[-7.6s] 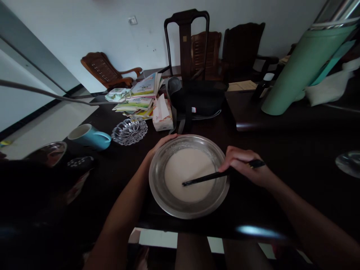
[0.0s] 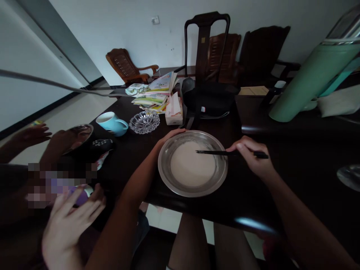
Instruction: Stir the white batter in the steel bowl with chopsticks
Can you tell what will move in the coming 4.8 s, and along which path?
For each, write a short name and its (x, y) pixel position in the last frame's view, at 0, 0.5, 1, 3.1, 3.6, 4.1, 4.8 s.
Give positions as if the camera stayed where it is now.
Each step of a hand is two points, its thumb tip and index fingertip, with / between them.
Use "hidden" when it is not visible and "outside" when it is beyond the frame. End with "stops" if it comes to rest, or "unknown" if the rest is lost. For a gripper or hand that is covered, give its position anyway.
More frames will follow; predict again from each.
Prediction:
pair of black chopsticks: (232, 153) (222, 157) (216, 163) (217, 161) (223, 160) (217, 161) (227, 157)
right hand: (236, 146)/(229, 153) (225, 153)/(220, 156) (220, 159)/(215, 162) (220, 159)/(216, 161) (226, 151)/(224, 157) (223, 152)/(227, 147) (241, 137)/(234, 148)

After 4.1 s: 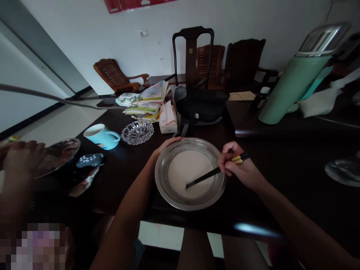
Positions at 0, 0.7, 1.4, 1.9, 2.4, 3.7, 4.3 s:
pair of black chopsticks: (217, 170) (227, 165) (213, 164) (219, 166) (229, 167) (220, 171) (219, 170)
right hand: (222, 161)/(226, 155) (237, 144)/(232, 154) (220, 157)/(215, 164) (227, 153)/(219, 162) (238, 148)/(228, 161) (229, 157)/(218, 167) (228, 157)/(218, 167)

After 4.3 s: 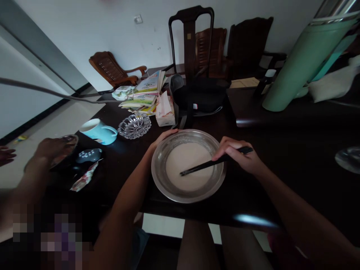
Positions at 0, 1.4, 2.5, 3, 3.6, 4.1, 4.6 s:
pair of black chopsticks: (216, 161) (236, 148) (232, 146) (229, 147) (235, 149) (232, 149) (230, 148)
right hand: (225, 147)/(214, 158) (246, 129)/(232, 143) (242, 130)/(229, 143) (238, 133)/(226, 145) (243, 130)/(230, 145) (239, 132)/(227, 145) (239, 133)/(227, 146)

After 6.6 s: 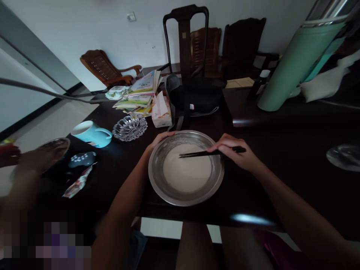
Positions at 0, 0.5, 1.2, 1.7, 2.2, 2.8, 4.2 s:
pair of black chopsticks: (213, 153) (208, 158) (223, 147) (217, 151) (212, 156) (215, 152) (228, 157)
right hand: (220, 146)/(212, 152) (216, 152)/(209, 157) (230, 136)/(221, 144) (225, 142)/(215, 150) (221, 146)/(212, 154) (223, 145)/(214, 151) (236, 137)/(225, 151)

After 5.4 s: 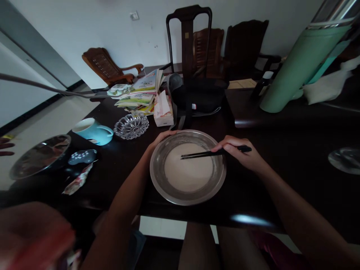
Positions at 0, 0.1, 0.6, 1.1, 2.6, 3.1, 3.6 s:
pair of black chopsticks: (216, 153) (222, 148) (224, 155) (216, 153) stops
right hand: (223, 146)/(214, 151) (229, 138)/(220, 147) (233, 140)/(222, 151) (221, 148)/(211, 151) (222, 147)/(214, 152) stops

